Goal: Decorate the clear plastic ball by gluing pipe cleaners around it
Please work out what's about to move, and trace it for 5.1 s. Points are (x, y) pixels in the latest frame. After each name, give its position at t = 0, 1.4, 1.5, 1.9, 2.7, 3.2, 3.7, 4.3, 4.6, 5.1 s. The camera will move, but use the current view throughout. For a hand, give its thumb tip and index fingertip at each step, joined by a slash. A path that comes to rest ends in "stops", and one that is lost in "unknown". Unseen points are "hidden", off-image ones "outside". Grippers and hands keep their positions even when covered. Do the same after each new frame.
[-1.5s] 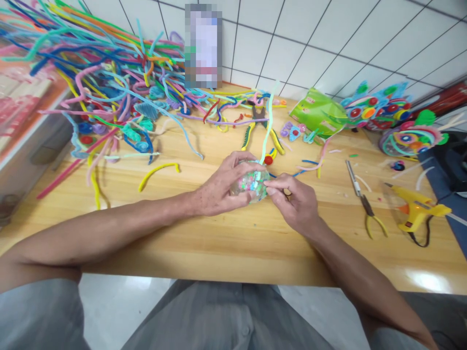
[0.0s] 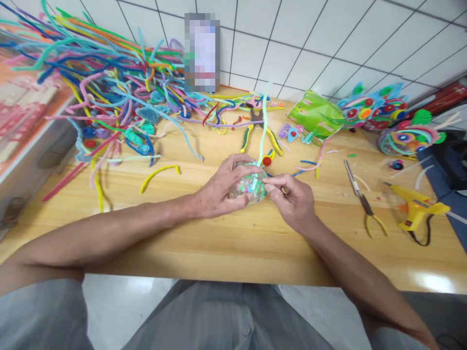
light green pipe cleaner: (264, 126) (269, 126) (270, 126) (274, 118) (294, 114) (305, 103) (305, 94) (344, 160) (345, 190) (339, 227)
small metal scissors: (277, 185) (277, 179) (293, 171) (314, 167) (331, 187) stops
left hand: (250, 197)/(265, 173) (250, 197)/(264, 173) (249, 197)/(264, 171) (250, 199)/(258, 157) (250, 198)/(263, 168) (252, 193)/(260, 166) (251, 195)/(259, 168) (254, 195)/(262, 168) stops
right hand: (266, 186)/(260, 186) (281, 184)/(276, 180) (291, 174)/(286, 172) (306, 177)/(303, 175) (252, 180)/(258, 164) (252, 180)/(256, 167) (253, 185)/(252, 178) (253, 187)/(254, 187) (255, 186)/(255, 185) (258, 187)/(257, 187)

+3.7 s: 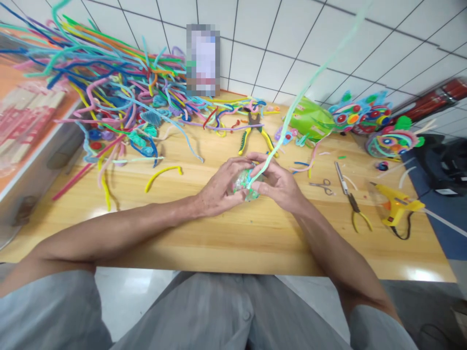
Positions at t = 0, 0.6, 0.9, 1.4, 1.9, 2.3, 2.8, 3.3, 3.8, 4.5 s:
light green pipe cleaner: (296, 105) (329, 163) (329, 189) (324, 221) (330, 159) (303, 112) (321, 120) (294, 139) (297, 142) (287, 145)
left hand: (248, 194)/(255, 169) (251, 194)/(258, 169) (249, 193)/(258, 169) (250, 193)/(258, 171) (251, 196)/(259, 172) (250, 196)/(260, 171) (250, 194)/(258, 171) (249, 197)/(257, 167) (256, 193)/(261, 160) (253, 196)/(260, 163)
right hand: (251, 185)/(250, 178) (250, 186)/(251, 186) (252, 185)/(252, 184) (255, 186)/(254, 187) (252, 185)/(257, 181) (249, 183)/(257, 175) (250, 182)/(255, 175) (253, 176)/(256, 170) stops

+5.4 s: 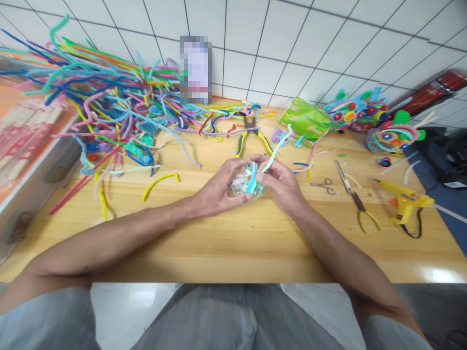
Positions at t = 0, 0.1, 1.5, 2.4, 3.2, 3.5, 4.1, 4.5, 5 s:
light green pipe cleaner: (277, 147) (274, 149) (277, 150) (276, 159) (275, 159) (276, 158) (266, 159) (267, 157) (263, 161)
right hand: (254, 176)/(258, 174) (253, 177)/(258, 174) (248, 185)/(251, 171) (250, 184)/(254, 177) (250, 183)/(256, 177) (255, 175)/(259, 174) (248, 185)/(254, 175) (254, 176)/(256, 174) (248, 183)/(251, 177)

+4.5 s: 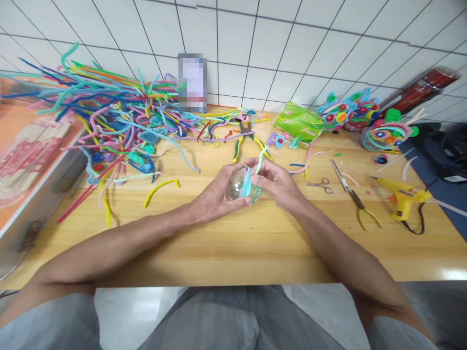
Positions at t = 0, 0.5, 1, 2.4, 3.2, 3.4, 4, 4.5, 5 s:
left hand: (250, 203)/(248, 166) (250, 200)/(248, 164) (250, 205)/(250, 169) (247, 199)/(247, 170) (247, 195)/(244, 169) (244, 193)/(243, 169) (245, 196)/(246, 171) stops
right hand: (248, 178)/(251, 176) (243, 185)/(247, 179) (248, 180)/(250, 177) (248, 177)/(251, 179) (244, 186)/(253, 177) (247, 180)/(254, 181) (252, 185)/(254, 188) (253, 187)/(255, 189) (245, 186)/(250, 170)

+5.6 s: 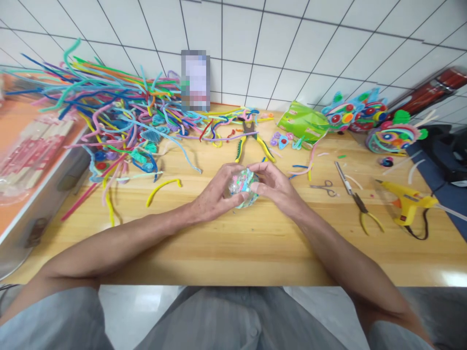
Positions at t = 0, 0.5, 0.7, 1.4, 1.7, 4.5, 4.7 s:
yellow hot glue gun: (409, 198) (409, 198) (409, 198) (409, 198) (409, 198) hidden (378, 169)
left hand: (247, 195)/(249, 171) (245, 200)/(250, 167) (247, 212)/(252, 165) (246, 204)/(250, 167) (247, 197)/(247, 171) (245, 197)/(242, 171) (245, 194)/(241, 167)

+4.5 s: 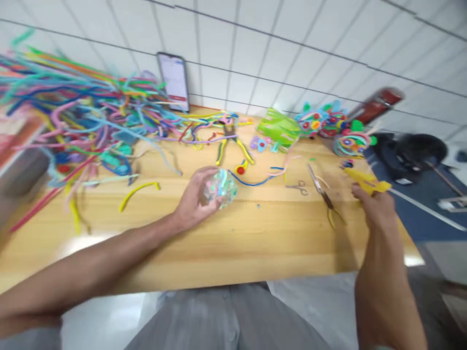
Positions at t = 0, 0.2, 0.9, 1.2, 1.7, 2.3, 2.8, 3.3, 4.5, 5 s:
yellow hot glue gun: hidden (331, 169) (260, 183) (260, 186) stops

